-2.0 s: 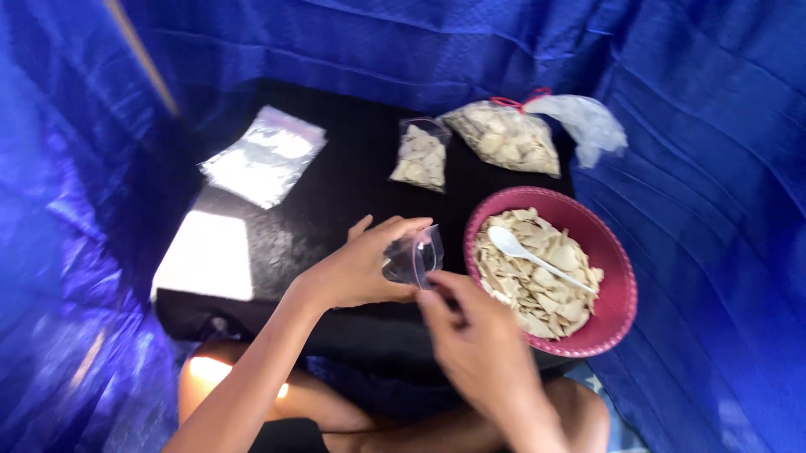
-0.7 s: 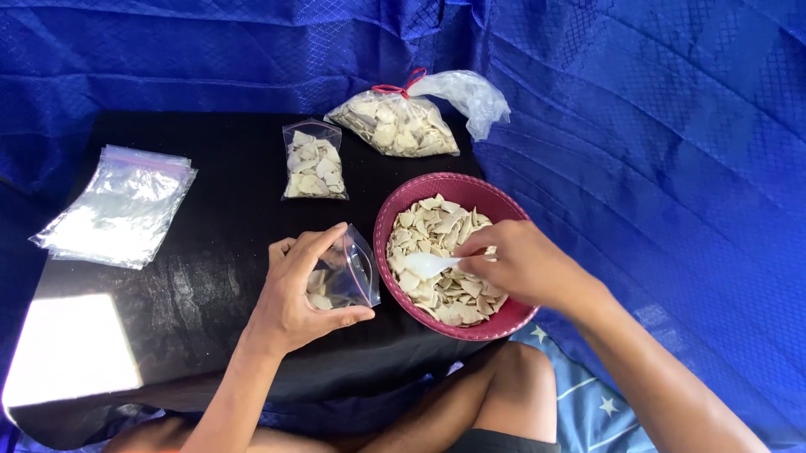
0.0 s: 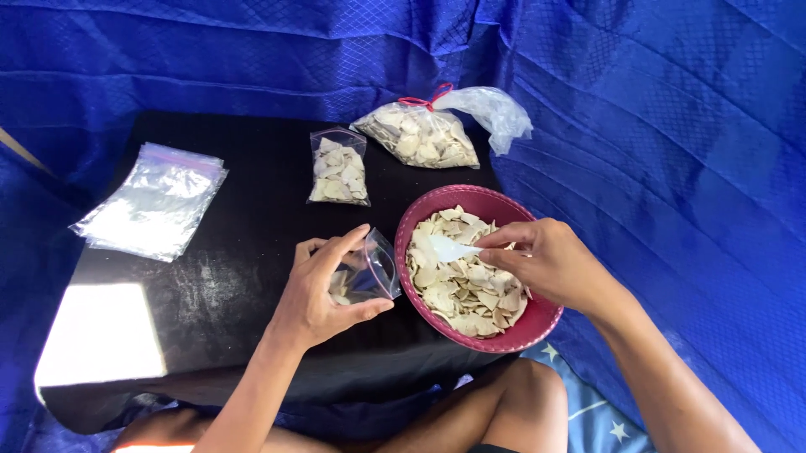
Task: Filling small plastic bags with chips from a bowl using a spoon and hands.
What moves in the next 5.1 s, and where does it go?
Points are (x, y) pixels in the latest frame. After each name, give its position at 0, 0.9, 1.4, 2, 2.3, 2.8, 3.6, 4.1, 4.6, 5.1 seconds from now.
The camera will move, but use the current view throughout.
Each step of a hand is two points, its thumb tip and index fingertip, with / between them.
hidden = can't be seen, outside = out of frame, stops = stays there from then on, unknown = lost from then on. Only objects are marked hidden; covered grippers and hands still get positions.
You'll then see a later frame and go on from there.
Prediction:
white plastic spoon: (476, 250) (460, 253) (462, 251) (476, 244) (466, 239) (455, 248) (463, 255) (486, 257) (479, 252) (470, 263)
right hand: (496, 262)/(482, 253) (476, 260)/(471, 255) (486, 261)/(475, 253) (485, 249)/(488, 249) (477, 247)/(479, 244) (471, 257)/(463, 251) (479, 258)/(477, 261) (498, 258)/(508, 263) (489, 255)/(488, 255) (485, 269)/(481, 265)

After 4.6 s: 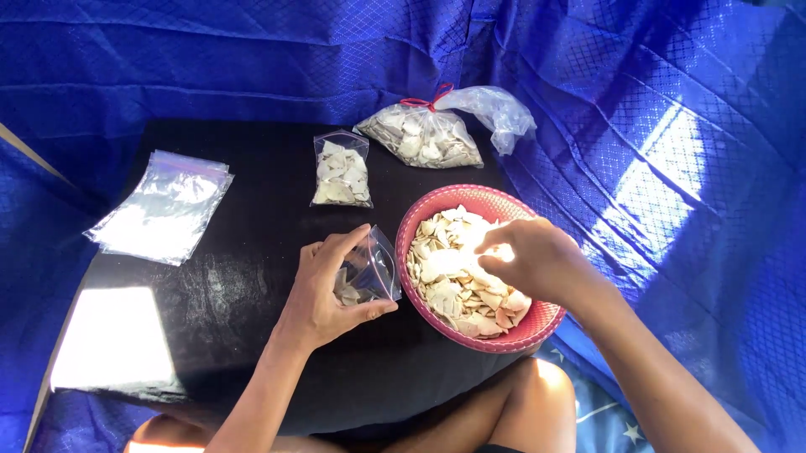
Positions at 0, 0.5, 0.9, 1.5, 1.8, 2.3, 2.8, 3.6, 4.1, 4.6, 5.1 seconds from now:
white plastic spoon: (476, 257) (468, 268) (465, 258) (460, 257) (441, 251) (472, 246) (468, 252) (473, 251) (462, 261) (453, 256) (469, 236)
right hand: (487, 260)/(486, 260) (483, 274)/(479, 270) (473, 263)/(481, 261) (474, 265)/(471, 258) (461, 259)/(452, 251) (488, 255)/(485, 252) (484, 262)/(474, 257) (487, 259)/(489, 254) (476, 264)/(474, 266) (475, 266)/(464, 258) (479, 246)/(481, 245)

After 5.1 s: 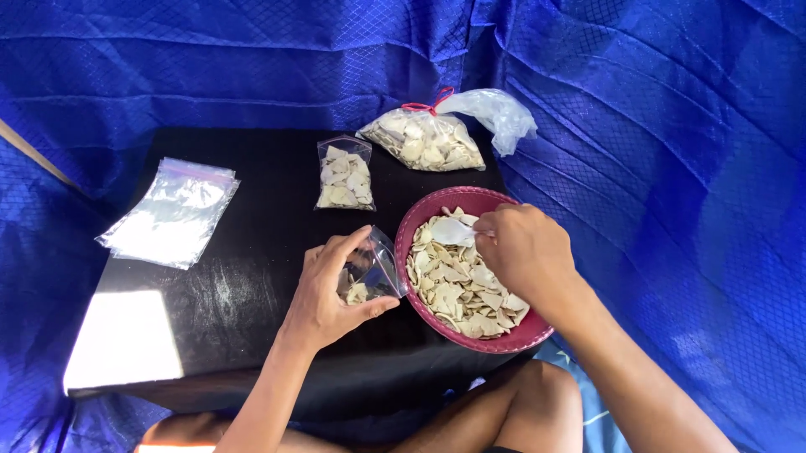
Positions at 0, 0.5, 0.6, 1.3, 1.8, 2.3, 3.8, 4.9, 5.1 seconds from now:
small clear zip bag with chips: (369, 269) (366, 271) (367, 270) (367, 270) (367, 270) (369, 269) (373, 270) (274, 289) (249, 282)
white plastic spoon: (474, 233) (455, 251) (459, 248) (459, 248) (453, 254) (473, 246) (436, 251) (443, 282) (443, 282)
left hand: (399, 306)/(370, 226) (398, 308)/(367, 226) (398, 308)/(368, 225) (396, 305)/(366, 226) (397, 305)/(365, 226) (399, 303)/(368, 225) (402, 303)/(372, 227) (297, 329)/(299, 305) (243, 322)/(214, 285)
right hand: (483, 243)/(486, 242) (468, 261)/(460, 255) (472, 259)/(465, 252) (474, 255)/(476, 255) (473, 263)/(464, 255) (491, 254)/(492, 250) (456, 260)/(447, 250) (293, 286)/(263, 259) (288, 331)/(297, 230)

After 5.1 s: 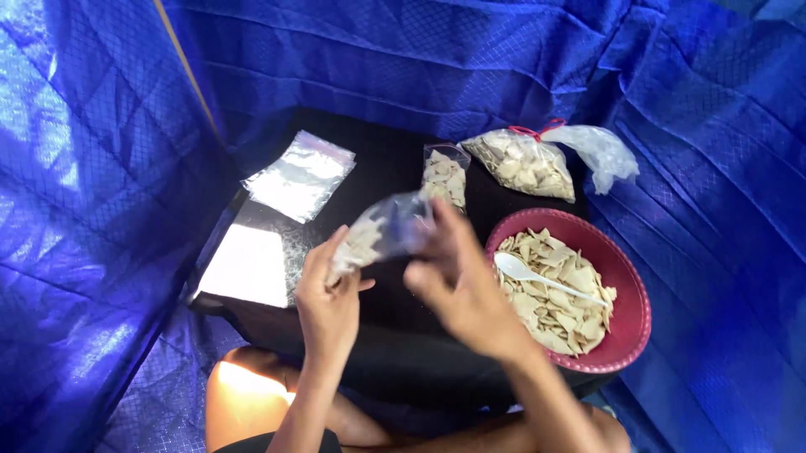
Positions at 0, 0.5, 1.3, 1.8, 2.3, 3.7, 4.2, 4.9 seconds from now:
small clear zip bag with chips: (380, 234) (393, 291) (375, 260) (396, 253) (396, 253) (403, 255) (420, 256) (432, 259)
left hand: (358, 269)/(347, 231) (367, 292)/(377, 270) (365, 258)/(352, 249) (372, 243)/(342, 228) (374, 240)/(349, 224) (402, 284)/(400, 251) (412, 278)/(415, 253) (432, 278)/(415, 225)
right hand: (412, 277)/(434, 201) (414, 277)/(434, 219) (414, 267)/(418, 253) (446, 243)/(434, 252) (425, 247)/(421, 266) (427, 266)/(425, 253) (443, 258)/(435, 248) (447, 249)/(450, 249)

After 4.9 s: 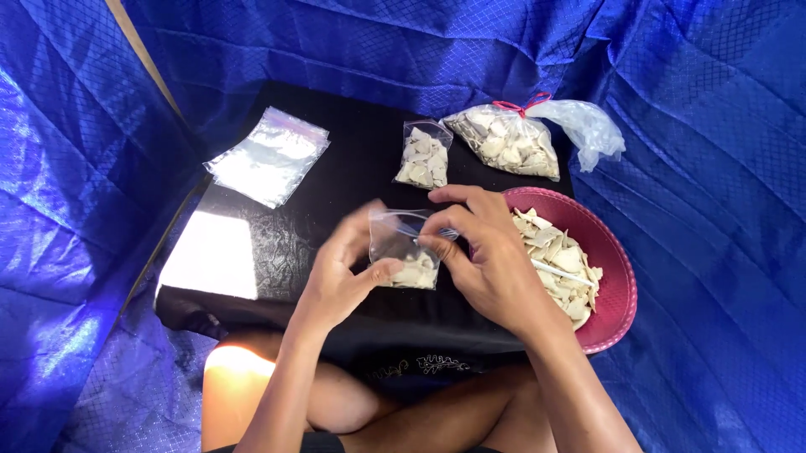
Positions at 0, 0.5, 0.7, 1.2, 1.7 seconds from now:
small clear zip bag with chips: (405, 249) (423, 260) (419, 259) (425, 263) (432, 257)
left hand: (407, 269)/(389, 212) (407, 227)/(378, 241) (415, 244)/(379, 247) (410, 255)/(382, 242) (428, 253)/(415, 243)
right hand: (420, 237)/(423, 238) (451, 246)/(452, 248) (459, 252)/(463, 251) (462, 249)/(469, 249) (458, 272)/(455, 248)

